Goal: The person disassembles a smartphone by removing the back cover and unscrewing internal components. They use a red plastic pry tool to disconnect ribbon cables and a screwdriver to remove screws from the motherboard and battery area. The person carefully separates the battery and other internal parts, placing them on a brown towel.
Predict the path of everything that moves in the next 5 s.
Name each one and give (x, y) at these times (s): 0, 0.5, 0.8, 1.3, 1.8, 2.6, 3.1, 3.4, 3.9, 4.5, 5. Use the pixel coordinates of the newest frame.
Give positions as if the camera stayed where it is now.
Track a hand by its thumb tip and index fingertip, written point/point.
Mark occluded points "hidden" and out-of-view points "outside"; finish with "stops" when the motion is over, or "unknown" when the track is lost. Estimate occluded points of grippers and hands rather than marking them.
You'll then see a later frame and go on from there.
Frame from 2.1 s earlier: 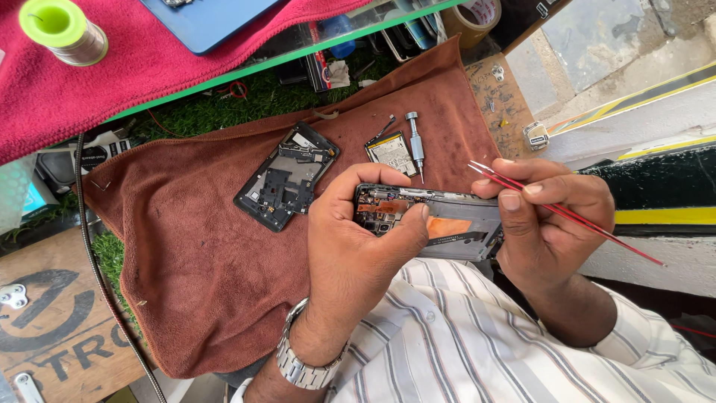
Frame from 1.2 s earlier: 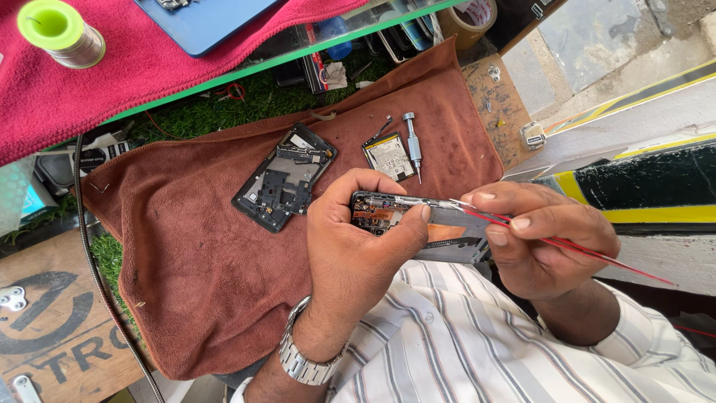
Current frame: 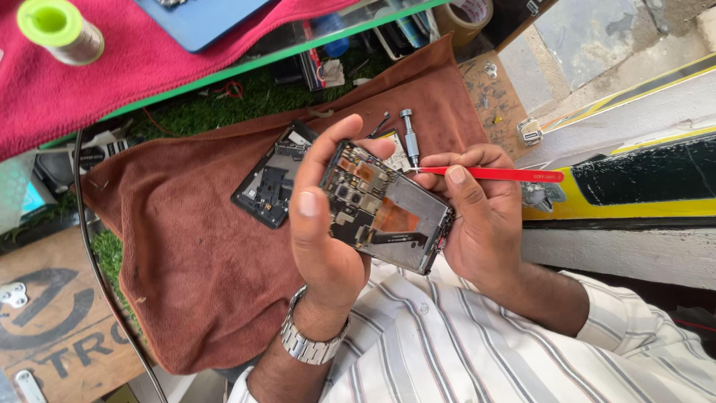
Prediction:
opened smartphone with exposed motherboard: (384, 208) (340, 221) (337, 220) (288, 204) (167, 192) (305, 187) (329, 160) (331, 161) (323, 160) (326, 139) (328, 136)
red tweezers: (490, 174) (420, 212) (421, 212) (447, 211) (431, 127) (403, 125) stops
phone battery with white label: (394, 150) (394, 150) (394, 150) (394, 150) (394, 150) (394, 150) (394, 150) (394, 150) (394, 150) (420, 130) (452, 106)
left hand: (303, 186)/(347, 122) (216, 183)/(328, 128) (213, 183)/(330, 132) (141, 189)/(262, 124) outside/(103, 140) (246, 182)/(260, 135) (307, 182)/(282, 121) (299, 180)/(292, 125) (295, 164)/(291, 134) (279, 173)/(281, 96) (328, 196)/(289, 101)
right hand: (461, 171)/(465, 161) (431, 192)/(447, 175) (425, 191)/(445, 181) (441, 204)/(457, 190) (451, 156)/(456, 146) (369, 168)/(381, 123) (377, 206)/(363, 181) (378, 212)/(365, 187) (390, 204)/(358, 177) (393, 163)/(392, 131) (469, 110)/(463, 80)

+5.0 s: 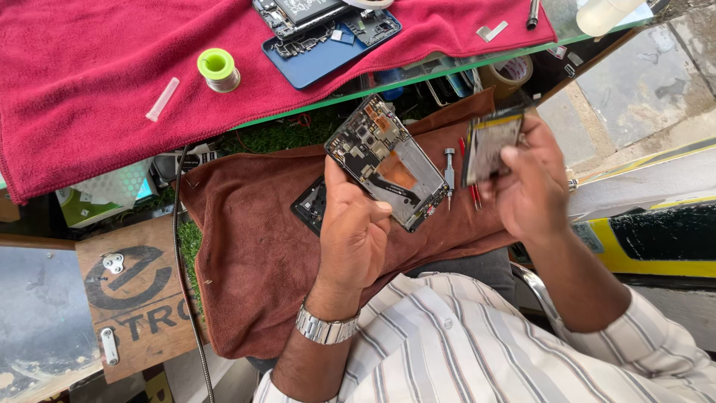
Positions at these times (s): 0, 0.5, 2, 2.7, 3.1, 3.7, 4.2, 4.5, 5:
opened smartphone with exposed motherboard: (387, 162) (403, 173) (415, 187) (413, 185) (412, 188) (409, 189) (413, 186) (408, 188) (414, 192)
phone battery with white label: (492, 147) (422, 197) (432, 214) (433, 209) (434, 213) (429, 213) stops
left hand: (382, 210)/(359, 133) (405, 192)/(386, 143) (412, 188)/(399, 152) (421, 191)/(411, 157) (425, 194)/(404, 156) (422, 191)/(406, 160) (422, 196)/(404, 157) (419, 196)/(397, 153) (423, 207)/(402, 159)
right hand: (508, 151)/(504, 126) (440, 199)/(433, 163) (458, 164)/(440, 152) (439, 170)/(436, 156) (446, 177)/(438, 162) (444, 180)/(437, 163) (442, 183)/(436, 165) (451, 185)/(436, 167) (456, 188)/(441, 174)

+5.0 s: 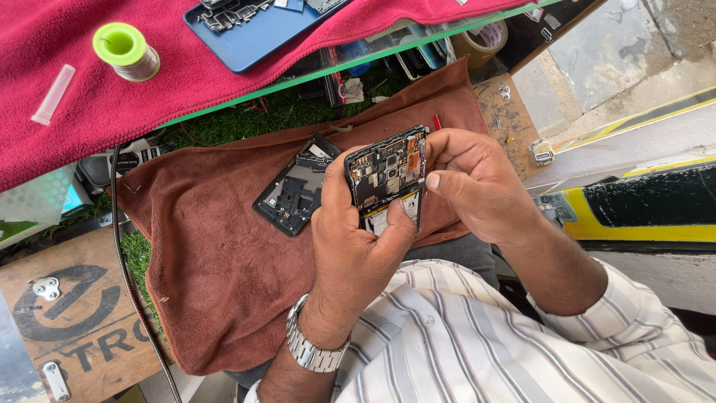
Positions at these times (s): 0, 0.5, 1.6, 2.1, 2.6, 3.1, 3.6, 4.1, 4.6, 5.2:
opened smartphone with exposed motherboard: (387, 185) (384, 188) (220, 193) (17, 266) (32, 237) (96, 210) (125, 194) (159, 188) (235, 184) (216, 177)
phone battery with white label: (403, 210) (406, 216) (277, 230) (72, 276) (133, 244) (188, 227) (205, 215) (225, 211) (264, 213) (249, 209)
small black speaker module: (311, 162) (311, 162) hidden (304, 172) (307, 168) (356, 154) (360, 177) (371, 174) (370, 161) (375, 161)
thin black SIM tray: hidden hidden hidden hidden hidden (361, 173) (363, 191) (365, 185) (375, 194) (361, 184)
left hand: (398, 201)/(371, 148) (397, 195)/(373, 150) (244, 215)/(178, 179) outside (42, 249)/outside (122, 213)/(3, 201) (150, 195)/(49, 178) (179, 190)/(98, 169) (205, 178)/(216, 158) (177, 174)/(192, 152)
right hand: (432, 176)/(416, 161) (428, 177)/(416, 162) (427, 155)/(403, 141) (337, 183)/(330, 176) (330, 177)/(331, 164) (380, 164)/(380, 158) (382, 182)/(379, 177) (381, 189)/(377, 183) (384, 173)/(380, 187) (383, 164)/(368, 170)

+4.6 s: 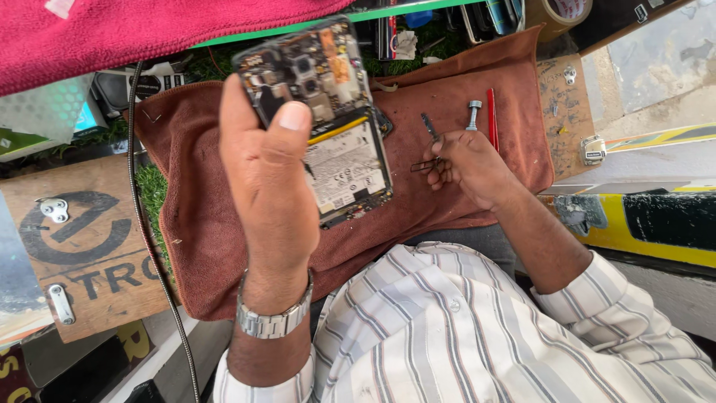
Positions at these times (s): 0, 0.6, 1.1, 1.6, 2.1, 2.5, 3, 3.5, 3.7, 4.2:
opened smartphone with exposed motherboard: (319, 125) (300, 113) (292, 113) (255, 110) (215, 118) (223, 125) (222, 122) (229, 124) stops
phone battery with white label: (345, 166) (338, 156) (334, 158) (292, 162) (246, 174) (243, 186) (241, 177) stops
thin black SIM tray: (424, 166) (412, 152) (411, 144) (448, 165) (432, 176) stops
left hand: (292, 111)/(299, 89) (264, 99)/(277, 77) (256, 97)/(267, 80) (211, 105)/(219, 66) (162, 110)/(171, 77) (171, 121)/(176, 79) (169, 113)/(177, 80) (176, 108)/(189, 85) (179, 111)/(189, 85) (184, 110)/(194, 85)
right hand: (438, 146)/(430, 159) (440, 134)/(421, 138) (443, 159)/(420, 135) (442, 141)/(430, 142) (427, 125)/(419, 125) (375, 82)/(340, 98) (405, 110)/(362, 104) (419, 104)/(358, 90) (374, 106)/(361, 95) (371, 119)/(363, 104)

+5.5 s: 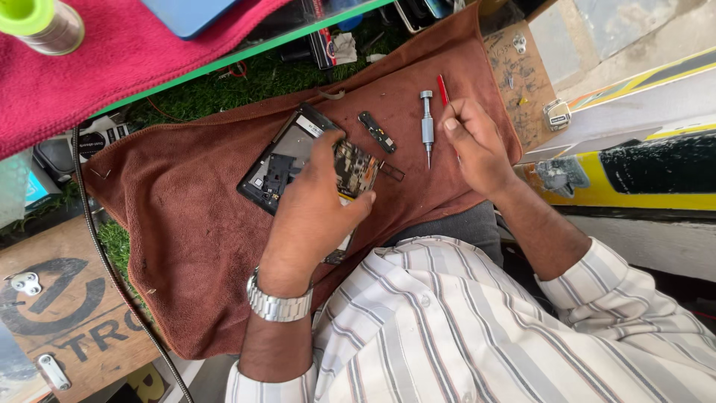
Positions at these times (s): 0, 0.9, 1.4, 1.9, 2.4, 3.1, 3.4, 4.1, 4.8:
opened smartphone with exposed motherboard: (345, 188) (349, 198) (337, 205) stops
black plastic motherboard cover: (281, 176) (281, 176) (281, 176) (261, 187) (257, 190) (360, 219) (357, 186) stops
left hand: (370, 195)/(336, 130) (363, 222)/(348, 157) (319, 200)/(301, 173) (292, 203)/(238, 164) (260, 204)/(252, 180) (366, 242)/(355, 197) (349, 210)/(309, 168) (370, 211)/(331, 165) (372, 207)/(333, 162)
right hand: (447, 121)/(443, 125) (417, 156)/(418, 153) (421, 150)/(420, 148) (401, 153)/(402, 145) (405, 150)/(411, 139) (376, 225)/(365, 199) (390, 184)/(384, 175) stops

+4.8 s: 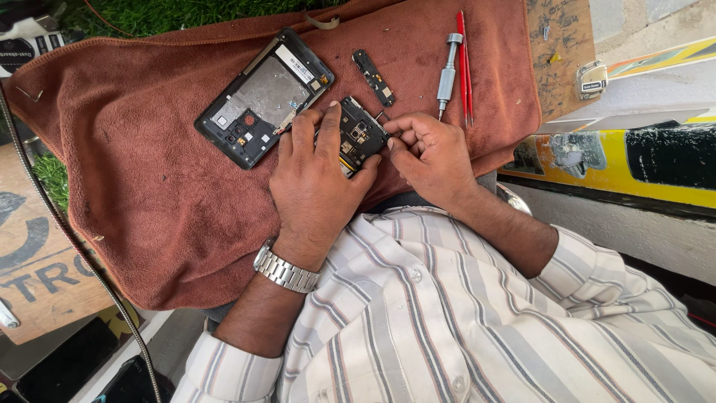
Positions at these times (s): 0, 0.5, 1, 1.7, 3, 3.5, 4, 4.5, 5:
black plastic motherboard cover: (360, 133) (360, 133) (362, 124) (363, 128) (360, 130) (360, 130) (304, 107) (360, 129) (356, 123)
left hand: (374, 161)/(334, 103) (374, 162)/(334, 104) (371, 158)/(328, 101) (375, 161)/(332, 104) (370, 160)/(329, 103) (372, 160)/(333, 105) (330, 145)/(268, 90) (372, 160)/(330, 105) (369, 153)/(320, 98)
right hand: (393, 141)/(387, 130) (393, 143)/(390, 136) (450, 107)/(448, 94) (454, 98)/(455, 82) (420, 100)/(424, 94) (420, 97)/(423, 91) (431, 89)/(438, 86) (429, 90)/(434, 86) (444, 91)/(446, 93)

